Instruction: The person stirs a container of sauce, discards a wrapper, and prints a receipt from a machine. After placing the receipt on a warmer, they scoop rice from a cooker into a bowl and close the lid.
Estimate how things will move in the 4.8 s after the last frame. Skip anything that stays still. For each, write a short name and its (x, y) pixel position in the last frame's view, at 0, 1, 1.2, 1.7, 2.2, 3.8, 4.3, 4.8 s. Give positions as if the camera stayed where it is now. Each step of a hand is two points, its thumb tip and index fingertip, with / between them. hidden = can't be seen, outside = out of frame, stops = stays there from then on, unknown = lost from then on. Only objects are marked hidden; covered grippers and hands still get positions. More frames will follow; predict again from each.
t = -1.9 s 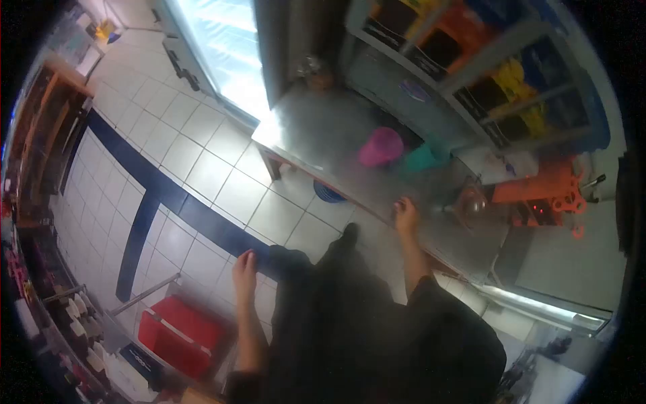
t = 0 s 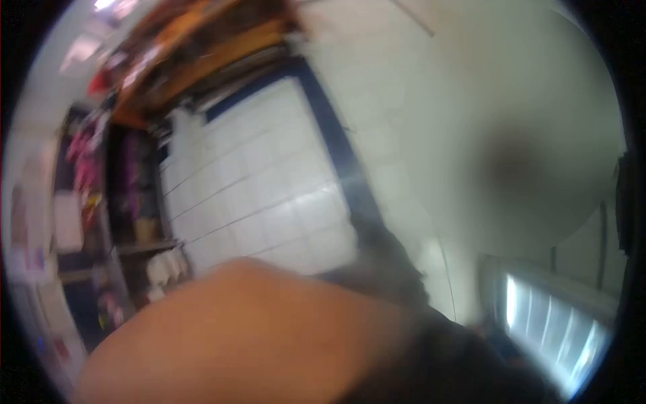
left hand: (297, 298)/(300, 294) (149, 122)/(152, 123) (133, 118)/(134, 120) (109, 113)/(110, 113) (113, 103)/(114, 104) (135, 124)/(135, 125) (129, 125)/(130, 125) (109, 92)/(108, 94)
right hand: outside (251, 116)/(256, 115) (167, 110)/(172, 108) (112, 112)/(114, 112) (137, 66)/(138, 62) (139, 86)/(142, 85) (134, 62)/(134, 60) (109, 86)/(112, 85)

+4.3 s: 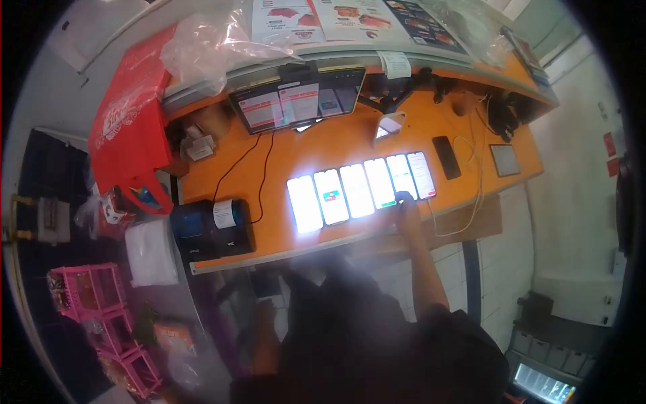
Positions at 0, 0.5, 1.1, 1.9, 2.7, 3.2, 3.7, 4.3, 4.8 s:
white paper receipt: (224, 213) (224, 213) (225, 211) (224, 213) (224, 212) (226, 210) (222, 210) (246, 269) (262, 374)
left hand: (271, 299)/(272, 298) (248, 247)/(239, 246) (257, 250)/(241, 247) (255, 250)/(241, 246) (254, 248)/(240, 245) (253, 248)/(240, 244) (252, 247)/(239, 243) (253, 242)/(242, 238) (265, 383)/(262, 375)
right hand: (398, 202)/(398, 194) (236, 210)/(241, 202) (225, 206)/(224, 194) (224, 207)/(225, 197) (224, 206)/(226, 196) (227, 205)/(228, 195) (221, 209)/(218, 198) (246, 271)/(239, 260) (252, 373)/(248, 367)

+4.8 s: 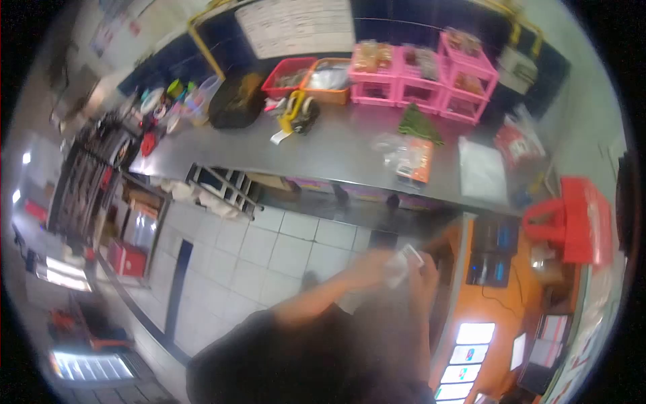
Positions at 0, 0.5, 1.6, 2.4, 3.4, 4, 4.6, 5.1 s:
white paper receipt: (403, 265) (165, 233) (92, 222) (77, 207) (56, 201) hidden hidden hidden
left hand: (399, 265)/(398, 262) (146, 228)/(155, 218) (85, 226)/(93, 224) (72, 220)/(78, 220) (76, 221)/(79, 220) (86, 207)/(90, 205) (105, 193)/(110, 191) (120, 168)/(124, 167)
right hand: (410, 257)/(414, 254) (175, 239)/(175, 222) (95, 221)/(93, 219) (78, 208)/(75, 206) (57, 199)/(54, 197) (56, 204)/(56, 202) (73, 161)/(74, 157) (142, 169)/(146, 169)

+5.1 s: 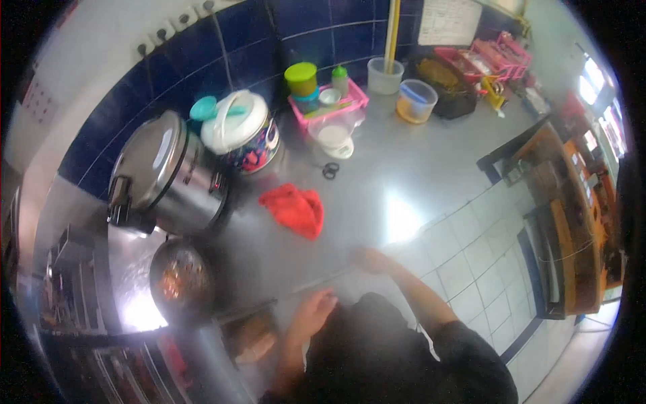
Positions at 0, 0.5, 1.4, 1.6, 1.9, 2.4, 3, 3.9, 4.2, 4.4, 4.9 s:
red cloth: (295, 209) (288, 212) (256, 262) stops
clear plastic bowl: (385, 75) (385, 75) (388, 114) (390, 141) (384, 141) (391, 147) stops
white floral rice cooker: (243, 132) (243, 132) (245, 136) (254, 148) (284, 181) (289, 182) (273, 176) (293, 179) stops
teal rice scoop: (209, 108) (209, 108) (209, 108) (209, 108) (209, 108) (261, 188) (189, 272) (282, 181) (291, 186) (296, 196) (306, 207)
left hand: (335, 298)/(333, 286) (314, 211)/(298, 201) (234, 126)/(221, 121) (249, 143)/(233, 138) (259, 195)/(242, 194) (256, 179)/(249, 169) (189, 266)/(185, 253) (272, 176)/(262, 165) (285, 172)/(279, 169) (292, 182)/(286, 178) (295, 199)/(293, 194)
right hand: (353, 256)/(352, 251) (386, 103)/(387, 93) (399, 127)/(401, 128) (404, 153)/(405, 152) (372, 161)/(369, 147) (284, 194)/(279, 175) (270, 142)/(264, 131) (328, 203)/(339, 165) (328, 211)/(343, 163) stops

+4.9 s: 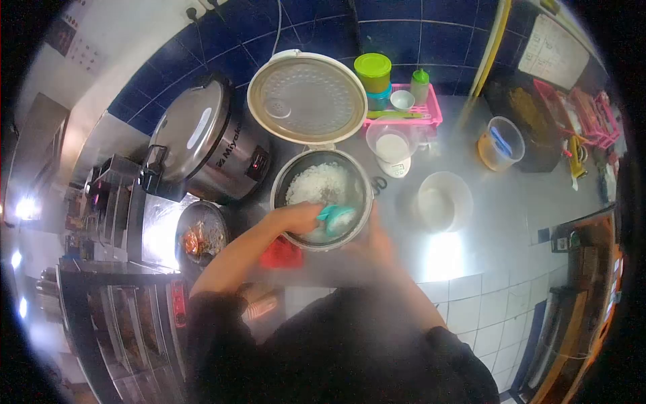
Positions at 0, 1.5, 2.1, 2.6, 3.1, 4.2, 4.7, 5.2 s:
clear plastic bowl: (443, 202) (443, 202) (443, 202) (443, 202) (443, 202) (443, 202) (443, 202) (435, 217)
white floral rice cooker: (322, 199) (336, 198) (326, 200) (323, 198) (320, 198) (321, 194) (329, 190) (329, 190)
teal rice scoop: (336, 218) (319, 175) (312, 224) (328, 209) (319, 199) (345, 199) (337, 210) (383, 199)
left hand: (318, 220)/(320, 211) (306, 182)/(300, 170) (292, 209)/(290, 206) (306, 211)/(299, 212) (299, 203)/(297, 199) (320, 205)/(319, 202) (314, 210)/(307, 207) (367, 214)/(369, 197)
right hand: (345, 246)/(377, 200) (400, 253)/(411, 231) (336, 246)/(370, 219) (341, 246)/(373, 213) (337, 242)/(372, 196) (339, 231)/(372, 186) (386, 215)/(391, 187) (428, 250)/(435, 242)

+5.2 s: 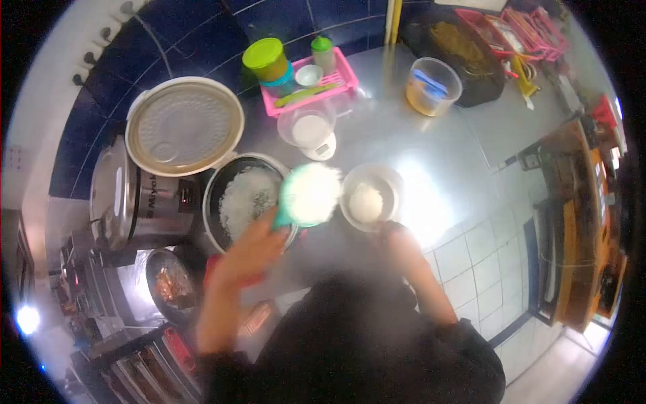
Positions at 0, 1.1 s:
white floral rice cooker: (249, 204) (248, 219)
teal rice scoop: (307, 197) (228, 223)
left hand: (285, 228)/(284, 206) (236, 248)/(215, 235)
right hand: (374, 233)/(380, 222) (287, 201)/(285, 181)

